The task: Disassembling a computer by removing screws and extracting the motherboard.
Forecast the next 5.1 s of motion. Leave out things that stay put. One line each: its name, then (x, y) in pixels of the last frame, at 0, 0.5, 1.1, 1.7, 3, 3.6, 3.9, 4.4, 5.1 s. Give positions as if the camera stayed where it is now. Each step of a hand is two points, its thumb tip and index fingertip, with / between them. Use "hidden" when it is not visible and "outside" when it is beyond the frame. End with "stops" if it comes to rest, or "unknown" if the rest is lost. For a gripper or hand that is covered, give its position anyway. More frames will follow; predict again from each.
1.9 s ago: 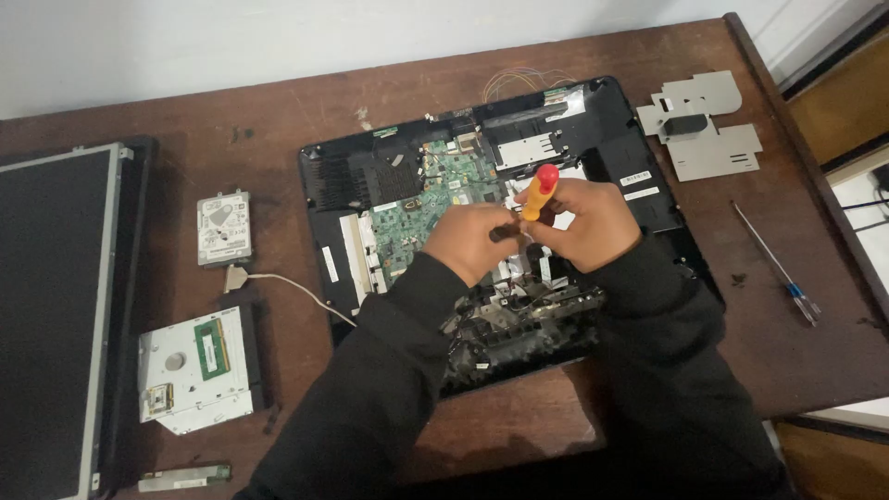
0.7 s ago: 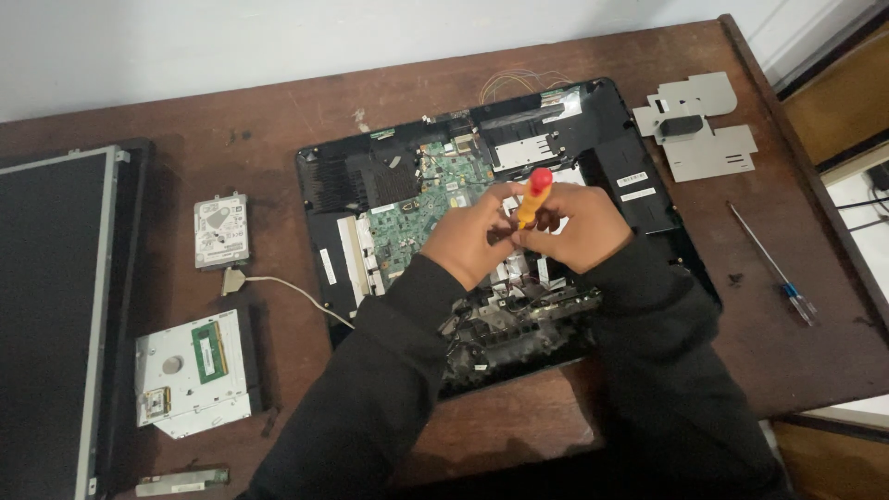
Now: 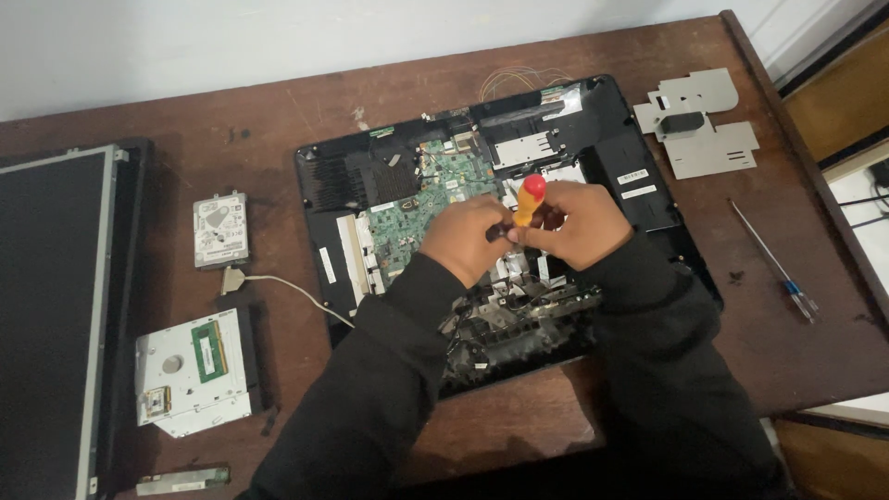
yellow screwdriver with red cap: (528, 204) (543, 199) (534, 202) (530, 201) (530, 207) (527, 199) (532, 203) (535, 203) (503, 211)
left hand: (519, 232)/(510, 224) (514, 234)/(519, 221) (511, 240)/(519, 196) (519, 247)/(522, 196) (515, 236)/(508, 223) (522, 232)/(521, 226) (519, 233)/(522, 223) (518, 232)/(517, 227) (517, 237)/(514, 248)
right hand: (515, 235)/(527, 217) (521, 228)/(528, 219) (517, 228)/(534, 212) (517, 224)/(531, 218) (516, 231)/(530, 216) (530, 203)/(519, 163) (522, 206)/(528, 171) (507, 206)/(531, 176) (486, 213)/(491, 194)

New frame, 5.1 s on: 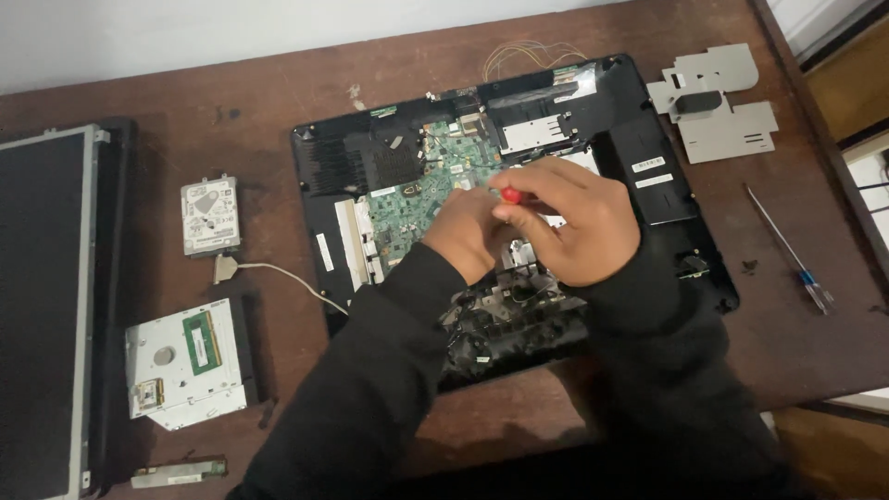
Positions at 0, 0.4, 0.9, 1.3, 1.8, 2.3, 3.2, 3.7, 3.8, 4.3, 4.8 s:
yellow screwdriver with red cap: (510, 199) (552, 183) outside outside outside outside outside outside outside (748, 311) (699, 201)
left hand: (523, 226)/(519, 237) (518, 224)/(528, 221) (534, 230)/(537, 228) (540, 227)/(546, 226) (543, 229)/(549, 227) (541, 228)/(545, 227) (548, 229)/(550, 228) (556, 226)/(558, 215) (579, 245)/(582, 231) (646, 380)/(645, 340) (381, 218)/(387, 209)
right hand: (493, 203)/(498, 182) (531, 172)/(557, 144) outside outside outside outside outside outside outside (845, 290)/(825, 269) (822, 190)/(800, 166)

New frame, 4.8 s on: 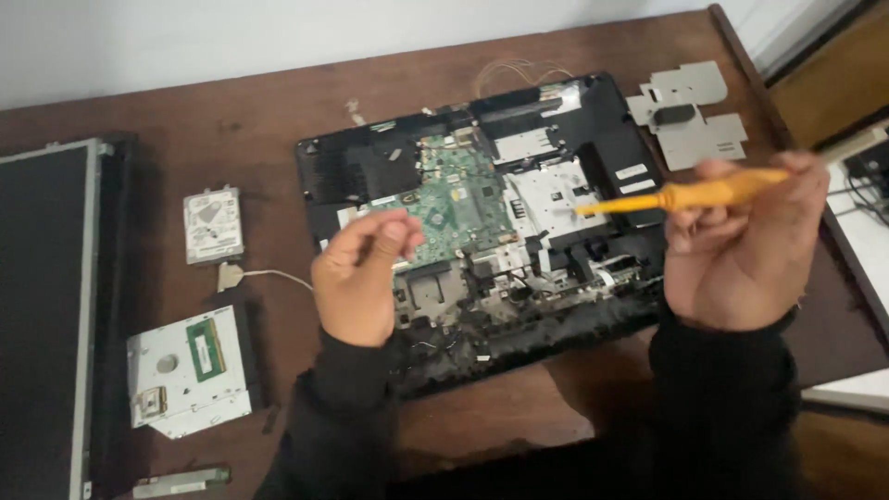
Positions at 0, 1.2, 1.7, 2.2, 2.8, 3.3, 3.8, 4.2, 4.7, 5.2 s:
yellow screwdriver with red cap: (694, 196) (507, 199) (472, 224) (468, 225) (470, 223) (470, 225) (467, 218) stops
left hand: (398, 224)/(403, 217) (364, 229)/(351, 213) (353, 232)/(333, 214) (357, 234)/(337, 216) (358, 230)/(342, 214) (361, 228)/(344, 210) (362, 224)/(347, 199) (368, 227)/(345, 190) (358, 221)/(337, 193) (349, 219)/(331, 189)
right hand: (801, 180)/(781, 161) (520, 204)/(531, 170) (491, 230)/(499, 205) (485, 230)/(492, 207) (488, 230)/(499, 206) (486, 233)/(501, 208) (488, 224)/(498, 203) stops

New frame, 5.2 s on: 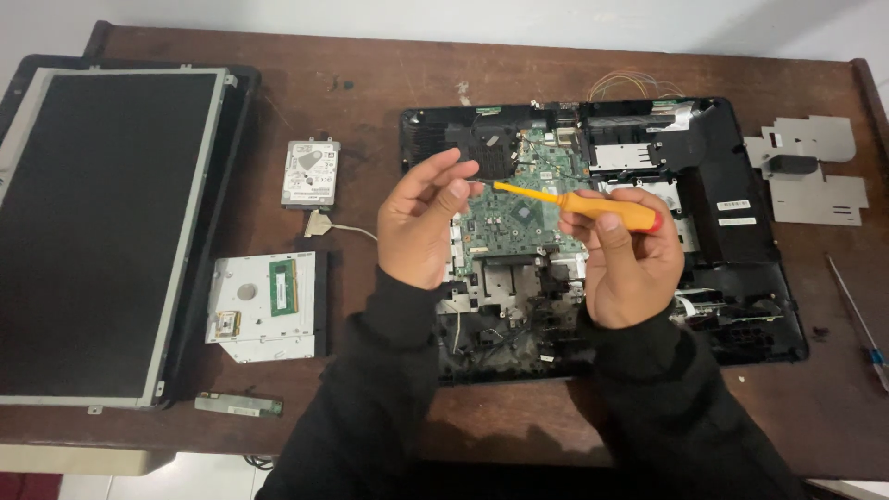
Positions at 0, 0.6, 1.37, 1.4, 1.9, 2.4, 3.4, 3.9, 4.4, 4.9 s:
yellow screwdriver with red cap: (585, 206) (548, 127) (474, 133) (474, 133) (473, 135) (467, 138) (467, 136) (468, 134) (473, 133) (457, 131)
left hand: (463, 185)/(451, 153) (416, 160)/(420, 148) (424, 171)/(429, 157) (424, 171)/(429, 158) (423, 170)/(429, 156) (448, 179)/(455, 164) (457, 175)/(454, 168) (457, 172)/(455, 162) (448, 180)/(458, 170) (445, 173)/(448, 173)
right hand: (608, 215)/(617, 195) (542, 121)/(560, 98) (466, 134)/(471, 119) (465, 135)/(471, 119) (466, 135)/(469, 122) (449, 142)/(457, 126) (442, 137)/(463, 131) (440, 138)/(461, 126) (448, 168)/(450, 149) (438, 163)/(453, 159)

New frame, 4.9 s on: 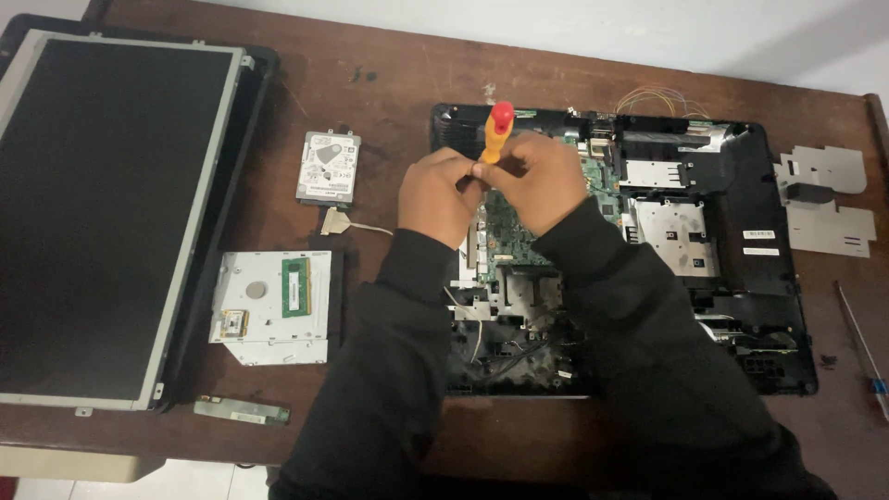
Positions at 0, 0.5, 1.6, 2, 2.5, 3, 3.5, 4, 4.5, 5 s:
yellow screwdriver with red cap: (496, 135) (505, 135) (508, 140) (495, 134) (501, 137) (500, 133) (499, 142) (495, 141) (490, 134) (509, 149)
right hand: (475, 167)/(491, 164) (486, 170)/(501, 164) (479, 175)/(499, 166) (475, 174)/(492, 170) (476, 172)/(495, 170) (474, 171)/(494, 165) (476, 173)/(498, 162) (485, 145)/(481, 114) (463, 138)/(483, 110) (605, 228)/(595, 219)

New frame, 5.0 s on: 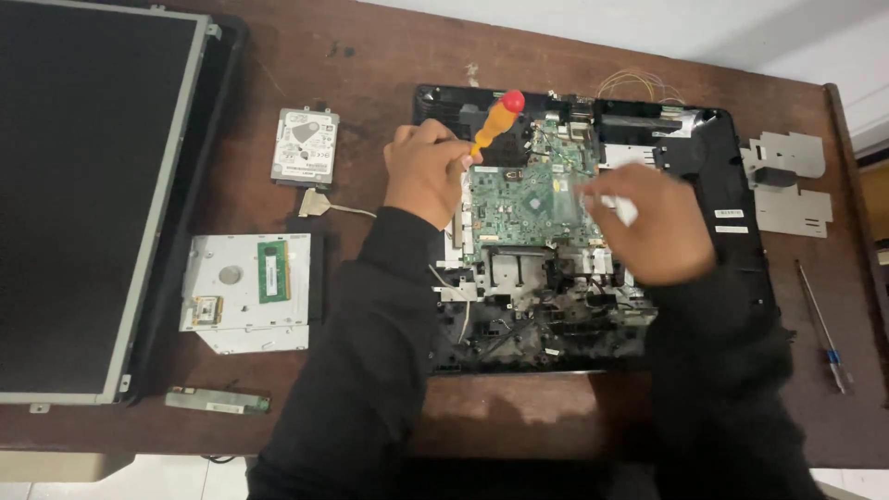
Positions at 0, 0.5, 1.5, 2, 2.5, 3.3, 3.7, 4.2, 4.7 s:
yellow screwdriver with red cap: (493, 125) (526, 172) (525, 157) (527, 157) (524, 157) (522, 157) (524, 158) (524, 160) (524, 152)
left hand: (469, 159)/(472, 164) (473, 153)/(481, 154) (465, 144)/(477, 141) stops
right hand: (588, 203)/(579, 193) (582, 257)/(558, 251) (585, 280)/(554, 261) (589, 278)/(556, 257) (568, 270)/(554, 258) (581, 266)/(555, 257) (579, 265)/(552, 260) (579, 270)/(553, 260) (600, 236)/(596, 212)

